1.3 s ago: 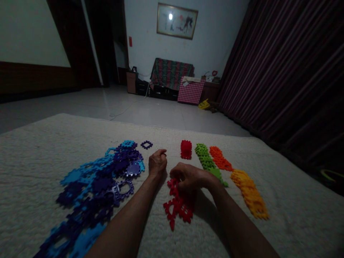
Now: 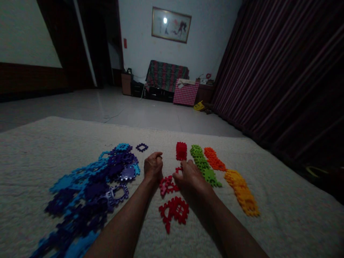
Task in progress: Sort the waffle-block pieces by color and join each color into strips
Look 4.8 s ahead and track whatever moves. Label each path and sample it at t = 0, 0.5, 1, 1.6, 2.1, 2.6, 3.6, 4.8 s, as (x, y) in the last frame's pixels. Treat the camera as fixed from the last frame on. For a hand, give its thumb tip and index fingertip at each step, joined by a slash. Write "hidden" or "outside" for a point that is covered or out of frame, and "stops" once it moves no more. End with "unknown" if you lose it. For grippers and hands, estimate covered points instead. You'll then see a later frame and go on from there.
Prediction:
right hand: (177, 172)/(179, 168) (178, 155)/(184, 147) (175, 150)/(187, 141) (176, 154)/(179, 148) (182, 152)/(180, 140) (182, 150)/(181, 139) (187, 154)/(185, 148) unknown

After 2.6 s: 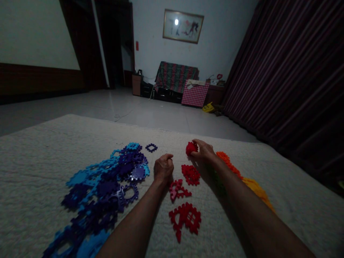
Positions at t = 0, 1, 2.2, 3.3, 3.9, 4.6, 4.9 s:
solid red square waffle piece: (188, 171) (188, 171) (188, 171) (188, 171) (193, 169) (195, 161) (195, 157)
right hand: (192, 153)/(192, 141) (198, 157)/(196, 151) unknown

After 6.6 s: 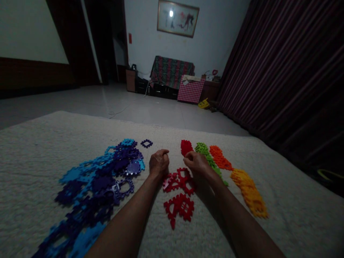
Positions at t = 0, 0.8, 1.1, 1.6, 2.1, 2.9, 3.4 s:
red square waffle frame: (189, 186) (191, 188) (188, 161) (187, 160) (184, 164) (188, 154) (187, 154)
right hand: (186, 159)/(185, 159) (194, 181)/(196, 184) (191, 157)/(192, 162) (190, 157)/(190, 159) (189, 161)/(189, 161) (185, 159)/(188, 148) (184, 153)/(191, 148)

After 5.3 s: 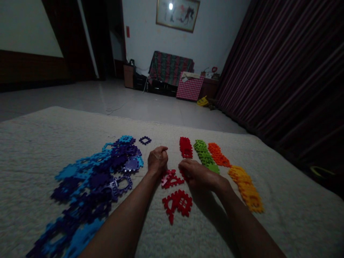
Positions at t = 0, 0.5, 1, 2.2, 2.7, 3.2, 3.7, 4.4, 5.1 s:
red square waffle piece with rounded hole: hidden (186, 163) (187, 155) (188, 157) hidden hidden hidden hidden hidden
red square waffle piece with window: (183, 203) (183, 203) (183, 203) (183, 203) (183, 203) (180, 201) (182, 198) (191, 190) (191, 185)
left hand: (163, 152)/(167, 148) (163, 152)/(167, 148) (163, 152)/(168, 149) (163, 152)/(167, 148) (170, 170)/(174, 166) (171, 166)/(174, 163) (170, 166)/(173, 163) (172, 167)/(177, 165) (162, 158)/(166, 153)

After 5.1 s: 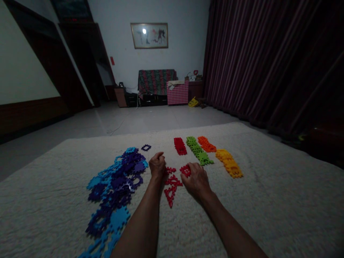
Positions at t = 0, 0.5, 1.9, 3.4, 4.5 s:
red square waffle piece with window: (186, 171) (182, 152) (182, 154) hidden hidden
red triangular waffle piece: (176, 183) (176, 183) (174, 182) (190, 167) (182, 154)
red triangular waffle piece: (169, 181) (169, 181) hidden hidden (176, 174)
left hand: (161, 157)/(164, 153) (160, 160)/(164, 155) (162, 173)/(166, 167) (166, 174)/(172, 171) (167, 173)/(172, 171)
right hand: (184, 174)/(186, 166) (179, 154)/(184, 146) (175, 180)/(176, 177) (191, 171)/(188, 165) (182, 178)/(178, 172)

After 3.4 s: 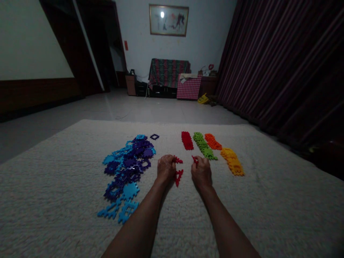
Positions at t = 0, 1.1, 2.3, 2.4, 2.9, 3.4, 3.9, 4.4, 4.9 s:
red triangular waffle piece: (195, 160) (189, 147) hidden hidden hidden hidden hidden hidden hidden
red triangular waffle piece: hidden (181, 164) (191, 148) (191, 148) (191, 149) (191, 149) (191, 149) (191, 149) hidden
red triangular waffle piece: (177, 161) (176, 160) (178, 160) (178, 159) (176, 158) (177, 158) (177, 158) (178, 158) (189, 152)
left hand: (172, 162)/(177, 160) (173, 162)/(177, 160) (172, 162)/(177, 159) (172, 162)/(175, 156) (172, 161)/(173, 151) stops
right hand: (195, 163)/(193, 158) (186, 168)/(183, 162) (192, 150)/(192, 144) (192, 150)/(191, 144) (180, 162)/(179, 157) (180, 161)/(179, 158) (181, 161)/(180, 157) (181, 159)/(180, 159) (193, 152)/(193, 147)

